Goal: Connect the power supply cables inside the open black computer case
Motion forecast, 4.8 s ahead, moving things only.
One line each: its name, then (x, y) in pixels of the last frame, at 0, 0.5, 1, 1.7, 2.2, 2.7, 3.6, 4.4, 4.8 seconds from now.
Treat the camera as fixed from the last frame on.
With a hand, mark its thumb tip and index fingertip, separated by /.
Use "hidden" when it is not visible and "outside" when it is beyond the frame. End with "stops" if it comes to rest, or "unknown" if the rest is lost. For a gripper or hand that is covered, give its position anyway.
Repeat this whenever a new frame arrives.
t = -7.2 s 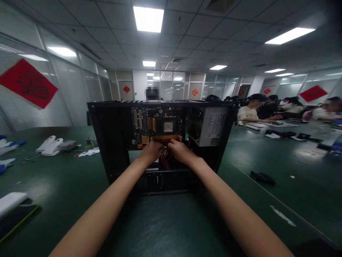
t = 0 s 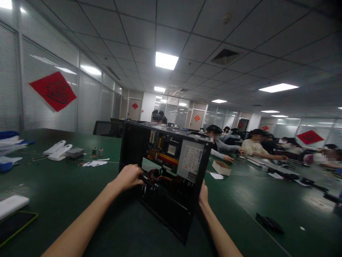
open black computer case: (160, 175) (173, 177) (170, 173) stops
multicolored power cable bundle with connector: (154, 176) (154, 176) (168, 190) (171, 174) (167, 176) (178, 162) (176, 168) (179, 170) (178, 172)
left hand: (145, 185)/(141, 179) (162, 202)/(155, 200) (157, 193)/(159, 190) unknown

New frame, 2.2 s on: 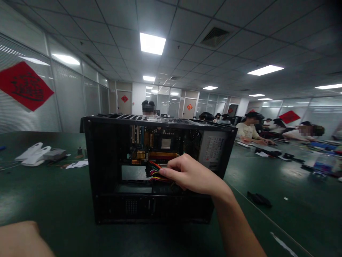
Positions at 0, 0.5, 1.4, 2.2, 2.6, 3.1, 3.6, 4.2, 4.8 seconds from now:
multicolored power cable bundle with connector: (156, 171) (167, 155) (165, 161) (169, 164) (167, 166) (179, 175) (171, 163) (161, 162) (161, 174)
right hand: (159, 171)/(173, 184) (165, 159)/(168, 172) (160, 162)/(163, 181) (160, 173)/(156, 173) (160, 177)/(158, 177) (177, 190)/(169, 184) (163, 155)/(161, 160) (167, 153)/(158, 144) (173, 169)/(170, 169)

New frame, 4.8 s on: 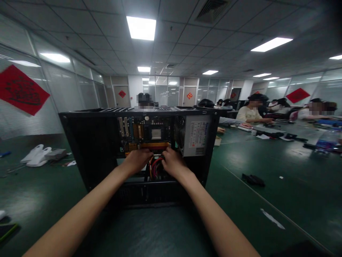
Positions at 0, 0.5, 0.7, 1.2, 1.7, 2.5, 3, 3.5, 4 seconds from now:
right hand: (164, 160)/(162, 159) (164, 162)/(163, 161) (164, 162)/(163, 161) (163, 163)/(163, 162) (164, 163)/(162, 162) (161, 159)/(158, 159) (163, 158)/(159, 159) (165, 157)/(161, 159) (166, 164)/(169, 166)

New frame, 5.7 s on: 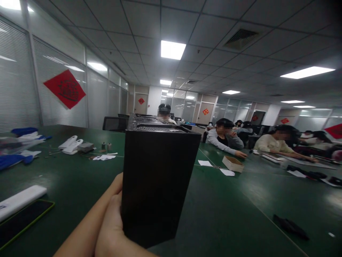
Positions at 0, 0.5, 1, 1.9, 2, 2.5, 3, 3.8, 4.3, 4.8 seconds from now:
open black computer case: hidden hidden (161, 179) (176, 169) (177, 169) (179, 170) (180, 170) (180, 166) stops
multicolored power cable bundle with connector: hidden hidden (173, 181) (173, 181) (173, 181) (173, 181) (173, 181) (166, 178) (187, 164) (199, 161)

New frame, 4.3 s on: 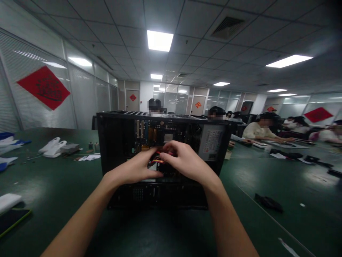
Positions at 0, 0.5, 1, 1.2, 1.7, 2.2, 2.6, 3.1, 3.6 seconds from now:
multicolored power cable bundle with connector: (161, 156) (169, 151) (160, 153) (158, 154) (163, 158) (163, 165) (166, 169) stops
left hand: (163, 175)/(166, 148) (170, 162)/(172, 138) (163, 165)/(168, 142) (161, 163)/(168, 145) (159, 158)/(165, 144) (160, 156)/(164, 154) (162, 164)/(167, 163) (162, 162)/(166, 162) (160, 161)/(161, 164)
right hand: (162, 155)/(161, 153) (172, 149)/(173, 158) (165, 154)/(169, 165) (163, 155)/(167, 166) (169, 151)/(159, 142) (170, 156)/(165, 153) (173, 163)/(170, 161) stops

